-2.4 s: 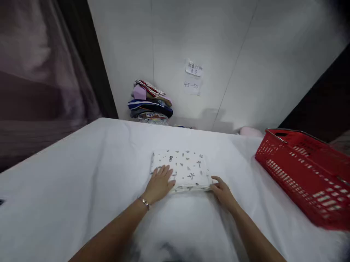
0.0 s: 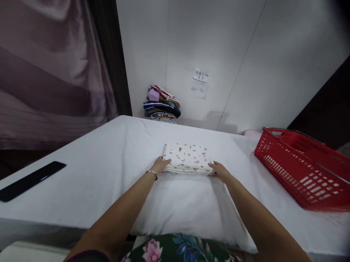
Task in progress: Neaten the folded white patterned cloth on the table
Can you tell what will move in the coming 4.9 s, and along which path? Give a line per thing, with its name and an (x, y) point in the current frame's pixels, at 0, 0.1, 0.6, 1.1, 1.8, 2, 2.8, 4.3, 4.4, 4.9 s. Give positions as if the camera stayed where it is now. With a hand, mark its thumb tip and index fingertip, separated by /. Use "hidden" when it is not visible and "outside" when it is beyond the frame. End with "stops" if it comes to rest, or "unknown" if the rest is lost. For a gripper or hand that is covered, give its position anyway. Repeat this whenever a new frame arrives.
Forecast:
folded white patterned cloth: (188, 157) (188, 161) (188, 164) stops
left hand: (171, 160)/(165, 158) (170, 163)/(164, 159) (170, 168)/(161, 161) (169, 168)/(161, 161) (180, 176)/(181, 175) (182, 177)/(183, 178) (182, 178)/(183, 180) (175, 178)/(176, 178) stops
right hand: (207, 164)/(208, 162) (208, 168)/(209, 165) (210, 174)/(211, 169) (210, 174)/(210, 169) (201, 178)/(198, 175) (197, 178)/(194, 178) stops

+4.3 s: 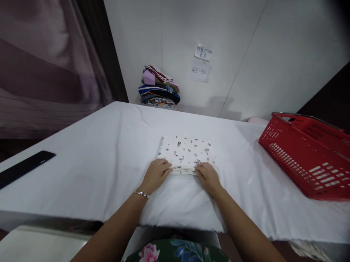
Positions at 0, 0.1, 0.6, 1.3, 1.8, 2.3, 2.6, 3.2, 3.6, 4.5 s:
right hand: (197, 170)/(193, 169) (198, 170)/(193, 169) (198, 170)/(194, 169) (198, 170)/(194, 169) (200, 172)/(196, 169) (215, 173)/(210, 168) (213, 173)/(209, 170) (212, 171)/(209, 170) (212, 174)/(208, 171) (215, 174)/(209, 169)

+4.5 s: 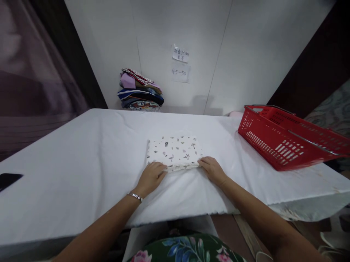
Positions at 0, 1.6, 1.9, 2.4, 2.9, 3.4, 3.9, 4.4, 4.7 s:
folded white patterned cloth: (174, 151) (175, 153) (175, 153) (172, 155) (176, 154) (171, 148) (168, 143) stops
left hand: (165, 171)/(168, 168) (174, 163)/(173, 155) (166, 158)/(162, 150) (166, 158)/(162, 151) (157, 151)/(149, 146) (153, 143)/(146, 139) (149, 146)/(144, 141) (177, 150)/(178, 151) (176, 151)/(177, 152)
right hand: (203, 166)/(197, 163) (189, 152)/(191, 144) (185, 149)/(188, 142) (180, 147)/(182, 140) (195, 146)/(198, 141) (191, 145)/(194, 137) (196, 143)/(196, 142) (189, 147)/(186, 148) (187, 149)/(185, 151)

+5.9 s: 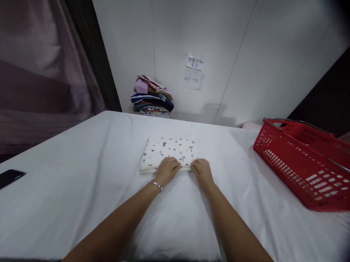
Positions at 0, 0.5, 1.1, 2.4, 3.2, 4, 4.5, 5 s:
folded white patterned cloth: (171, 154) (172, 153) (171, 155) (172, 154) (175, 163) stops
left hand: (181, 166)/(181, 167) (167, 168)/(168, 167) (142, 171)/(145, 169) (147, 165)/(145, 161) (154, 179)/(149, 164) (175, 169)/(172, 159) (169, 165)/(166, 155) (155, 151)/(150, 146)
right hand: (193, 166)/(190, 165) (192, 168)/(189, 167) (192, 169)/(189, 167) (193, 164)/(197, 164) (202, 164)/(203, 159) (181, 159)/(182, 151) (183, 150)/(188, 143) unknown

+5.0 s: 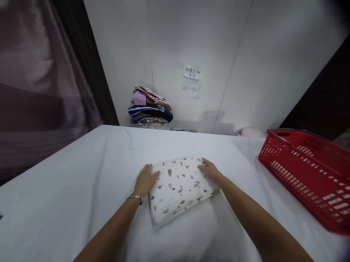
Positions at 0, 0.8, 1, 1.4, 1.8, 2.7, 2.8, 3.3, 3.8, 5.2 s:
folded white patterned cloth: (181, 185) (176, 176) (177, 175) (176, 174) (175, 172) (164, 184) (164, 184) (165, 188) (165, 190) (181, 196)
left hand: (159, 172)/(153, 165) (151, 168)/(148, 166) (152, 168)/(150, 166) (147, 173)/(146, 165) (144, 172)/(148, 164) (120, 199)/(124, 196) (121, 199)/(125, 196) (157, 186)/(153, 174) (164, 185)/(159, 171) (162, 187)/(158, 173)

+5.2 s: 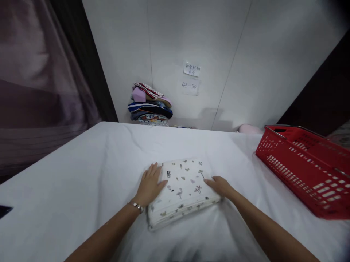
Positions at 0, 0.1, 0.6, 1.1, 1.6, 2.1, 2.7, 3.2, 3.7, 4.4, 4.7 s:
folded white patterned cloth: (182, 188) (182, 191) (181, 190) (181, 166) stops
left hand: (164, 180)/(160, 167) (160, 179)/(152, 168) (156, 180)/(149, 177) (161, 158)/(150, 154) (159, 174)/(152, 164) (170, 178)/(171, 179) (171, 179)/(171, 183) (171, 180)/(173, 183) (175, 182)/(176, 181) (180, 182)/(180, 180) (182, 195)/(187, 181)
right hand: (206, 182)/(210, 186) (207, 184)/(210, 188) (201, 163)/(202, 164) (202, 154)/(207, 151) (202, 171)/(205, 165) (192, 180)/(190, 181) (192, 181)/(190, 183) (192, 182)/(191, 184) (192, 183)/(190, 183) (192, 186)/(189, 187) (188, 185)/(183, 179)

